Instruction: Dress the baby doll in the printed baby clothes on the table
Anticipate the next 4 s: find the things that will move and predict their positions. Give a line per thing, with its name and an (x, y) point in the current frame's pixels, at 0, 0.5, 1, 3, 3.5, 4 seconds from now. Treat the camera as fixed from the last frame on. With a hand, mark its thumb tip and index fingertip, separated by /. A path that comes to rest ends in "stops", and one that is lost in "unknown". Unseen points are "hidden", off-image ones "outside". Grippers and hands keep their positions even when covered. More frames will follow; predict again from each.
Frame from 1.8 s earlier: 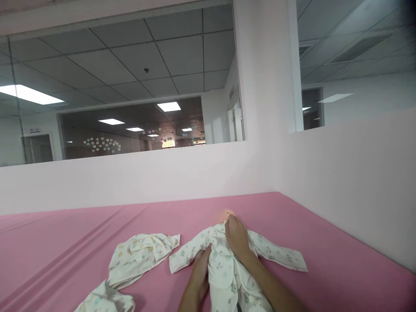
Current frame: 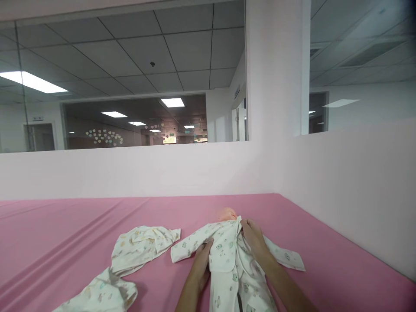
white printed baby shirt: (228, 243) (228, 243) (228, 242) (235, 237) (222, 241) (201, 255)
baby doll with white body: (229, 247) (229, 247) (229, 247) (229, 247) (234, 237) (233, 239)
left hand: (214, 238)/(217, 238) (213, 237)/(217, 239) (214, 239)/(217, 239) (236, 227)/(232, 221) (192, 226)/(192, 231) (175, 243)/(175, 250)
right hand: (243, 221)/(247, 229) (243, 222)/(246, 226) (243, 245)/(245, 251) (245, 227)/(242, 222) (211, 242)/(206, 233) (216, 238)/(208, 227)

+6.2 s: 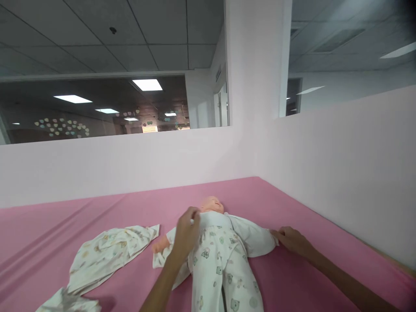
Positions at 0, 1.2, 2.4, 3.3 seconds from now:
white printed baby shirt: (244, 234) (259, 237) (270, 242) (269, 242)
left hand: (196, 216)/(200, 216) (251, 236)/(253, 228) (253, 234)/(252, 223) (258, 226)/(253, 219)
right hand: (273, 229)/(284, 239) (257, 223)/(261, 229) (276, 222)/(278, 230) (276, 223)/(279, 233)

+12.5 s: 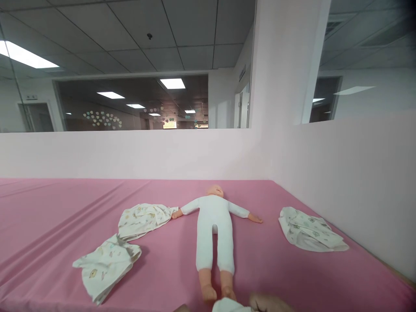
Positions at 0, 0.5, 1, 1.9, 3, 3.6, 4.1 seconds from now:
white printed baby pants: hidden hidden outside (231, 217) (244, 265) (248, 259) (239, 260)

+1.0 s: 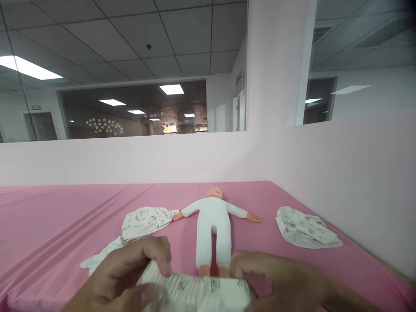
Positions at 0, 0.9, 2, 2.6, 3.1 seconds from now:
white printed baby pants: (196, 293) (223, 214) (231, 252) (234, 247) (227, 248)
left hand: (160, 275)/(157, 281) (206, 158)/(201, 156) (226, 187)/(218, 198) (220, 193)/(203, 171) (207, 201)/(208, 210)
right hand: outside/(237, 299) (243, 165)/(246, 168) (228, 186)/(231, 185) (237, 184)/(233, 169) (235, 183)/(229, 177)

